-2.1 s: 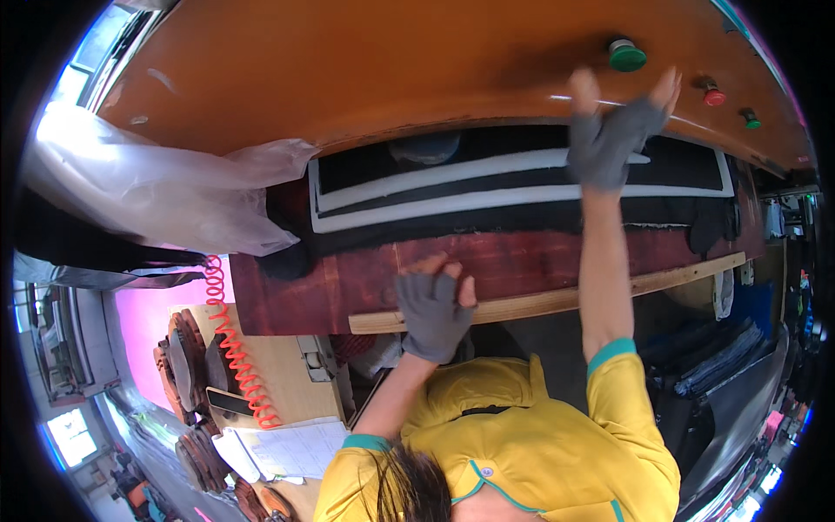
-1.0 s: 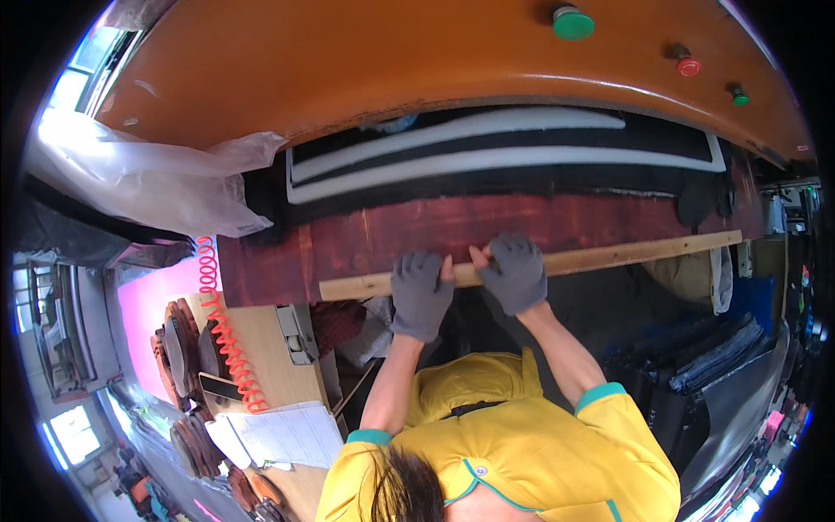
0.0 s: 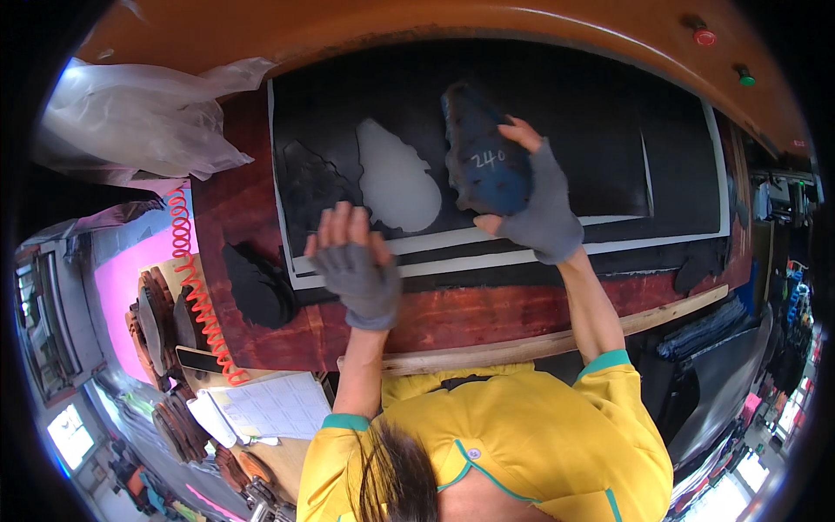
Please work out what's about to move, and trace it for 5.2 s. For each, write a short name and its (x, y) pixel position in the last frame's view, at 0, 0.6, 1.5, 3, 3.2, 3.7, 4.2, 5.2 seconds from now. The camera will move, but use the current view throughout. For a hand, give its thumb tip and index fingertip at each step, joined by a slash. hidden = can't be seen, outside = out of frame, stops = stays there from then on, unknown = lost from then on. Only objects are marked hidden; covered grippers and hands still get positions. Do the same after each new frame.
red wooden sliding board with handle rail: (476, 317) (476, 317) (493, 248) (517, 209) (524, 304) (524, 304) (524, 304) (580, 150)
blue metal cutting die marked 240: (483, 154) (468, 146) (461, 92) (446, 74) (446, 74) (539, 142) (536, 158) hidden
left hand: (379, 234)/(361, 207) (369, 145)/(375, 140) (434, 165)/(427, 142) (459, 216)/(449, 226) (408, 166)/(395, 157) (402, 217)/(389, 201) (487, 237)/(488, 205) (592, 19)/outside
right hand: (479, 215)/(501, 129) (493, 225)/(488, 129) (462, 140)/(523, 77) (503, 229)/(520, 216) (469, 166)/(493, 98) (532, 219)/(562, 121) (535, 215)/(567, 162) (524, 189)/(541, 187)

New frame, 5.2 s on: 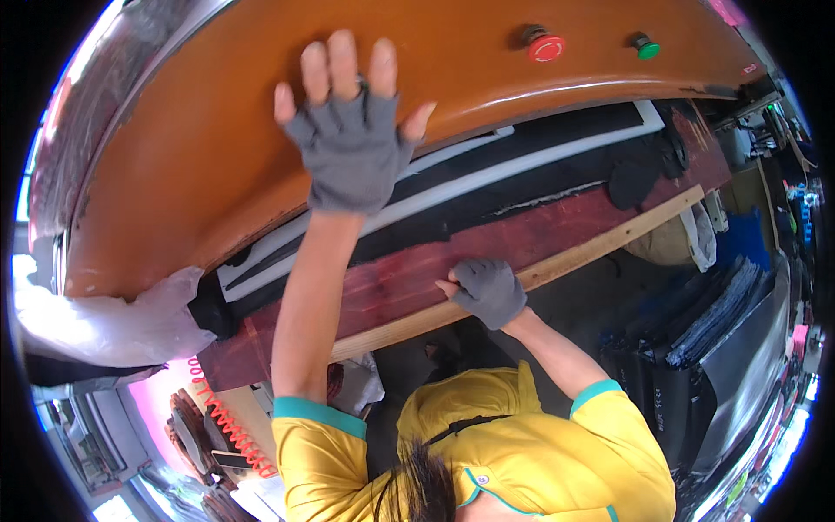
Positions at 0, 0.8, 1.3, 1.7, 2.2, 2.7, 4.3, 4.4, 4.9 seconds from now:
red wooden sliding board with handle rail: (470, 248) (440, 261) (472, 413) (472, 413) (472, 413) (493, 342) (472, 293) (504, 358) (504, 358)
blue metal cutting die marked 240: hidden hidden (392, 213) (428, 260) (497, 250) (472, 189) (471, 191) (471, 191) (504, 272)
left hand: (418, 108)/(377, 55) (418, 297)/(409, 307) (412, 279)/(364, 260) (438, 318)/(395, 286) (464, 327)/(459, 302) (438, 265)/(428, 243) (461, 335)/(451, 334) (458, 319)/(444, 309) (480, 329)/(457, 297)
right hand: (445, 288)/(459, 281) (440, 270)/(461, 273) (423, 273)/(426, 212) (448, 312)/(438, 221) (506, 288)/(527, 221) (481, 233)/(512, 170) (492, 306)/(505, 292) (509, 298)/(529, 271) (523, 306)/(502, 231)

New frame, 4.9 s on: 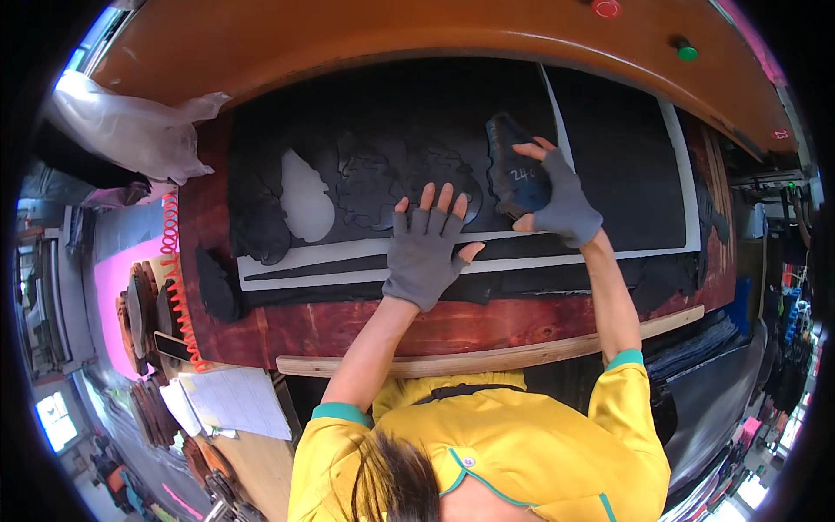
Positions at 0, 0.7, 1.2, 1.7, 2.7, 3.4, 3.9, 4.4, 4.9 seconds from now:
blue metal cutting die marked 240: (517, 170) (534, 132) (541, 137) stops
bunch of black cut sole pieces: (261, 215) (261, 215) (254, 256) (247, 247) (371, 241) (428, 234) (570, 125) (529, 111) (506, 200)
large black material sheet: (404, 137) (376, 176) (389, 147) stops
left hand: (473, 242)/(460, 200) (428, 306)/(403, 284) (261, 311)/(267, 291) (268, 293)/(270, 281) (361, 289)/(376, 271) (429, 287)/(436, 271) (423, 287)/(433, 272) (421, 284)/(440, 273) (497, 255)/(480, 262)
right hand: (522, 223)/(520, 149) (535, 174)/(541, 101) (311, 317)/(284, 299) (267, 282)/(252, 267) (393, 268)/(381, 239) (465, 283)/(454, 272) (549, 159)/(556, 130) (489, 140)/(490, 123) (525, 218)/(520, 203)

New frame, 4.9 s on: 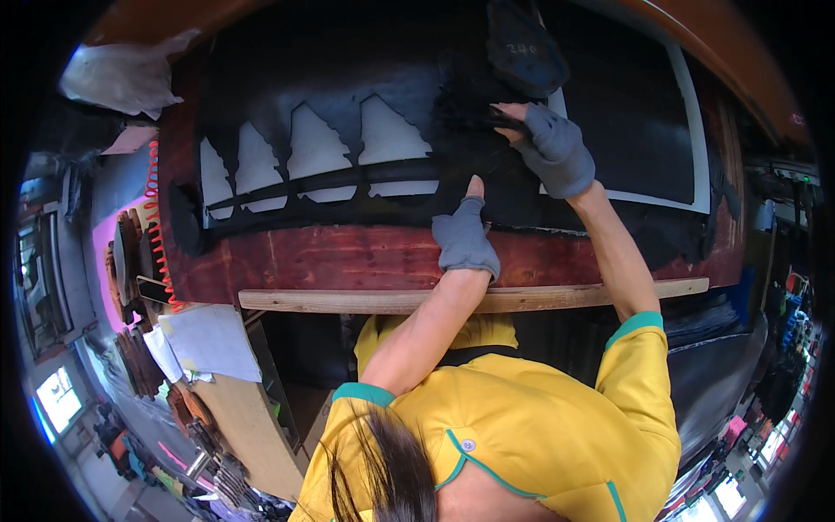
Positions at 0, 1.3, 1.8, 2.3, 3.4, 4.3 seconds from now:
bunch of black cut sole pieces: (480, 111) (474, 135) (565, 48) (401, 113) (191, 238) (212, 217)
left hand: (475, 179)/(458, 189) (480, 213)/(480, 194) (506, 219)/(464, 152) (399, 140)/(365, 112) (180, 276)/(185, 265) (197, 244)/(204, 241)
right hand: (505, 135)/(496, 114) (511, 187)/(498, 152) (566, 104)/(573, 77) (447, 58)/(449, 37) (436, 63)/(439, 59) (204, 179)/(212, 169)

